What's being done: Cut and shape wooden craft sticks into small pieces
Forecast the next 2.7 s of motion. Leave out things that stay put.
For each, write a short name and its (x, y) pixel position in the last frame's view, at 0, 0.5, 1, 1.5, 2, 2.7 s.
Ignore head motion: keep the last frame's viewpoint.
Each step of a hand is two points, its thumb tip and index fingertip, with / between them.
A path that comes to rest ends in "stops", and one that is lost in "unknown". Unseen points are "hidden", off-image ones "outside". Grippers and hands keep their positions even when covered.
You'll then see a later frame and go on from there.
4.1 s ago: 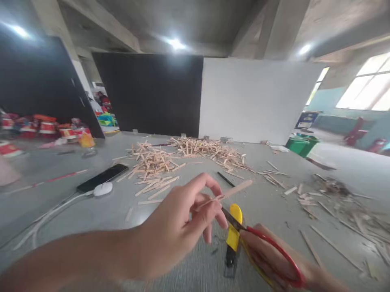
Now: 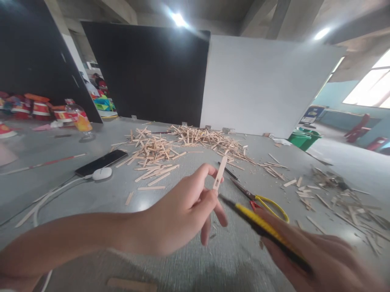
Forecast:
scissors with red and yellow handles: (255, 200) (255, 200) (256, 201) (296, 204) (308, 218) (304, 218)
yellow utility knife: (265, 230) (237, 250) (241, 251) stops
slotted wooden craft stick: (220, 174) (224, 174) (226, 174) (238, 201) (249, 227) (249, 236)
left hand: (222, 187)/(223, 187) (225, 187)/(222, 195) (228, 189)/(219, 196) (226, 211)/(229, 218) (238, 227)/(240, 230) (226, 236)/(235, 242)
right hand: (272, 241)/(257, 213) (244, 242)/(241, 239) (276, 216)/(268, 218) (264, 208)/(262, 224) (257, 218)/(266, 234) (251, 224)/(260, 241)

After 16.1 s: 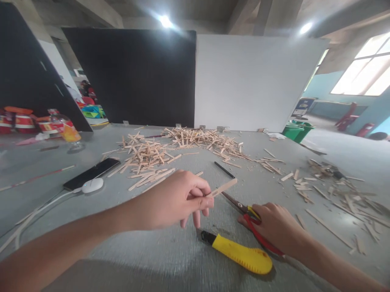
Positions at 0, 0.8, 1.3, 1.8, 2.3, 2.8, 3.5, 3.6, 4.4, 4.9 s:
scissors with red and yellow handles: (250, 216) (247, 213) (253, 213) (250, 201) stops
yellow utility knife: (238, 252) (238, 252) (238, 252) (238, 252) (235, 237) (254, 206) (269, 180) stops
slotted wooden craft stick: (222, 188) (212, 205) (212, 205) (212, 205) (212, 205) (217, 222) (216, 224) (219, 225) (174, 179) (174, 179)
plain wooden craft stick: (199, 174) (199, 174) (193, 177) (196, 181) (197, 181) (223, 217) (224, 231) (221, 232) (213, 207) (230, 271)
left hand: (217, 203)/(207, 216) (182, 173)/(181, 169) (188, 184)/(188, 179) (191, 184)/(191, 179) (194, 186)/(194, 181) (207, 213)/(204, 223) (209, 216)/(211, 217) (208, 215)/(207, 218) (203, 206)/(201, 207) (185, 278)/(197, 283)
right hand: (241, 214)/(255, 223) (242, 214)/(255, 225) (248, 220)/(264, 227) (249, 222)/(256, 236) (247, 243)/(238, 243) unknown

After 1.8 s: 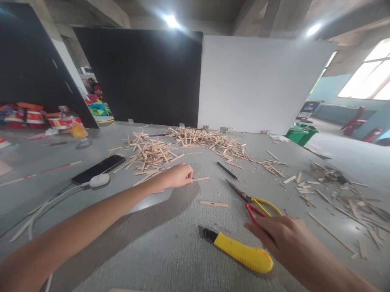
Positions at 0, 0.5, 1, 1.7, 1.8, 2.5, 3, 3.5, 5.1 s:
yellow utility knife: (238, 250) (236, 236) (255, 206) (271, 181) stops
slotted wooden craft stick: (214, 204) (214, 204) (219, 220) (217, 222) (220, 223) (177, 177) stops
plain wooden craft stick: (200, 179) (201, 179) (227, 213) (226, 228) (224, 228) (217, 204) (231, 265) (205, 188) hidden
left hand: (193, 183)/(194, 178) (197, 185)/(196, 180) (210, 211)/(206, 221) (210, 214)/(213, 216) (210, 213)/(209, 216) (206, 204)/(204, 205) (187, 272)/(198, 277) (196, 193)/(193, 189) outside
right hand: (250, 221)/(257, 236) (248, 241)/(239, 241) unknown

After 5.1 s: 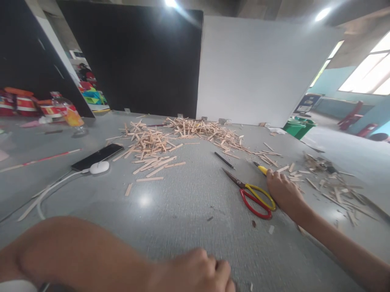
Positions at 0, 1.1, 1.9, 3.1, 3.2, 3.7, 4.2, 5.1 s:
plain wooden craft stick: hidden (249, 279) hidden (217, 189) (212, 180) (221, 182) (203, 166) (200, 160)
left hand: (216, 279)/(212, 279) (216, 284)/(221, 281) unknown

